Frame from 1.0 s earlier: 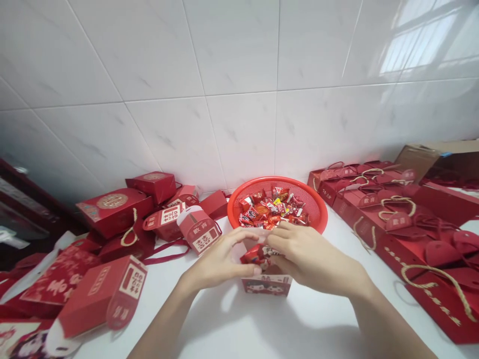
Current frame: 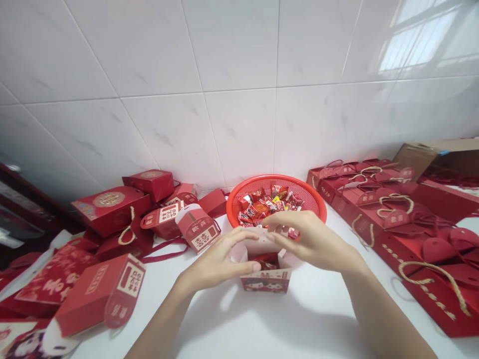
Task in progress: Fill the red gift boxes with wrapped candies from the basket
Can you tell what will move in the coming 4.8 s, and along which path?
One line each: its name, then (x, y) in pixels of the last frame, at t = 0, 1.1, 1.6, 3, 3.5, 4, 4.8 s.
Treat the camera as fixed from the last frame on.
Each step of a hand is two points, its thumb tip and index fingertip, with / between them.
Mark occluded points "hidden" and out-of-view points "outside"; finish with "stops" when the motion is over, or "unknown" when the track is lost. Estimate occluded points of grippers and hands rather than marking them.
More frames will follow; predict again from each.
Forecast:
red gift box with cartoon couple: (264, 269) (278, 237) (279, 232) (273, 222) (284, 242) (274, 211) (268, 225)
left hand: (261, 266)/(264, 239) (269, 215)/(258, 184) (268, 220)/(257, 192) (271, 234)/(230, 187) (293, 277)/(243, 222) (279, 243)/(250, 195) (264, 205)/(242, 176)
right hand: (270, 234)/(262, 234) (291, 212)/(284, 185) (283, 214)/(276, 197) (291, 288)/(307, 158) (286, 292)/(310, 158) (282, 248)/(295, 159) (273, 205)/(265, 201)

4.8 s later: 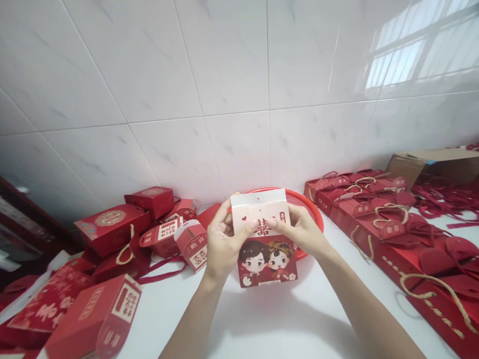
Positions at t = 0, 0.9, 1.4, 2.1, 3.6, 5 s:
red gift box with cartoon couple: (264, 239) (252, 237) (264, 253) (275, 304) (266, 292) (273, 300)
left hand: (259, 220)/(239, 193) (245, 217)/(216, 186) (239, 234)/(257, 241) (257, 320)/(269, 275) (256, 313)/(267, 266) (260, 261)/(257, 253)
right hand: (267, 220)/(261, 216) (265, 225)/(254, 208) (284, 229)/(263, 220) (300, 336)/(275, 279) outside/(268, 336) (284, 260)/(274, 242)

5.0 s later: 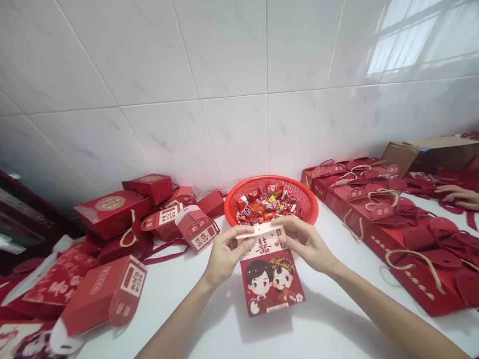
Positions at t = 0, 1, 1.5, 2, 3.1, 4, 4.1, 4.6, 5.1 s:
red gift box with cartoon couple: (269, 271) (339, 240) (461, 178) (422, 197) stops
red plastic basket of candies: (271, 207) (271, 207) (271, 207) (271, 207) (271, 207) (271, 207) (255, 220) (264, 207) (263, 206)
left hand: (257, 240)/(255, 233) (276, 252)/(273, 234) (300, 312)/(312, 328) (296, 314)/(312, 330) (292, 317)/(310, 325) (217, 252)/(224, 254) (203, 253)/(210, 254) (126, 268)/(126, 261) (192, 240)/(198, 238)
right hand: (280, 237)/(271, 223) (363, 216)/(358, 223) outside/(473, 168) (433, 183)/(435, 186) (298, 193)/(294, 189) (258, 262)/(249, 246) (257, 268)/(249, 259) (287, 227)/(277, 225) (278, 234)/(268, 228)

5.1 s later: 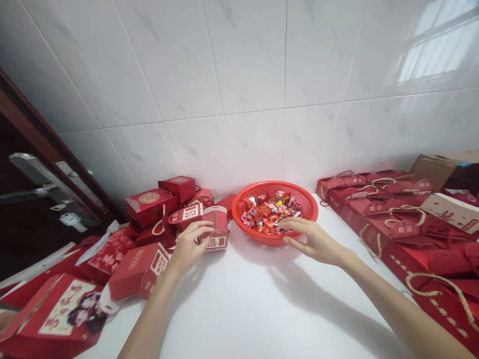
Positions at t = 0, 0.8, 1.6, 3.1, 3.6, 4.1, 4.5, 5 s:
small red gift box with cord handle: (214, 228) (272, 260) (262, 272) (257, 275) stops
left hand: (209, 234)/(214, 233) (268, 289)/(278, 285) (255, 275)/(255, 246) (268, 240)/(272, 222) (268, 226)/(269, 226) (276, 210)/(268, 214) (269, 210)/(265, 215) (266, 210)/(269, 213)
right hand: (286, 238)/(277, 231) (273, 264)/(263, 249) (289, 267)/(287, 256) (288, 237)/(281, 224) (282, 214)/(280, 216) (282, 204)/(277, 204) stops

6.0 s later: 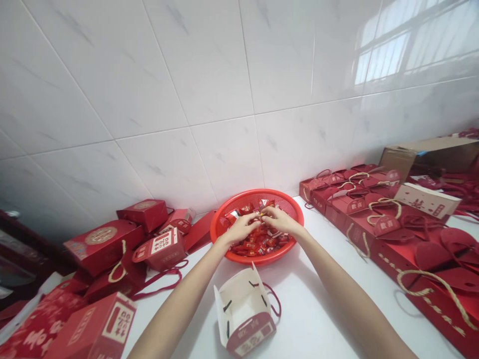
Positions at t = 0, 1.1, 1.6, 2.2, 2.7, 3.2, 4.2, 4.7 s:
bunch of red and white wrapped candies: (262, 216) (256, 221) (263, 215) (279, 205) stops
left hand: (260, 223)/(264, 219) (253, 211)/(254, 210) (261, 221)/(257, 201) (248, 240)/(250, 226) (252, 229)/(254, 223) (264, 222)/(263, 220) (270, 235)/(272, 229) (270, 233)/(270, 230)
right hand: (262, 218)/(260, 217) (260, 227)/(255, 226) (258, 228)/(253, 211) (272, 199)/(277, 203) (278, 200)/(278, 199) (277, 199)/(280, 199) (279, 200)/(284, 199) (279, 199)/(284, 199)

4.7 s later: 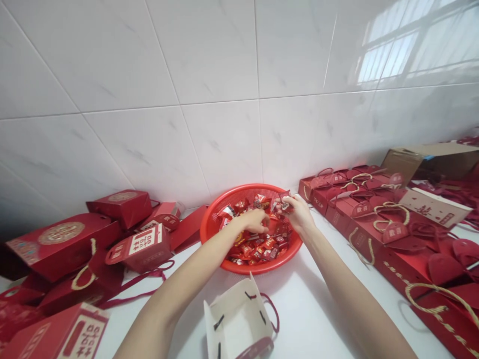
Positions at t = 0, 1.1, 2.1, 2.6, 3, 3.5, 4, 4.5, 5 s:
left hand: (268, 234)/(268, 230) (265, 238)/(267, 230) (267, 213)/(265, 215) (264, 206)/(264, 204) (270, 207)/(269, 203) (276, 211)/(272, 208) (273, 197)/(267, 199) (266, 195)/(266, 199) (266, 198)/(268, 197)

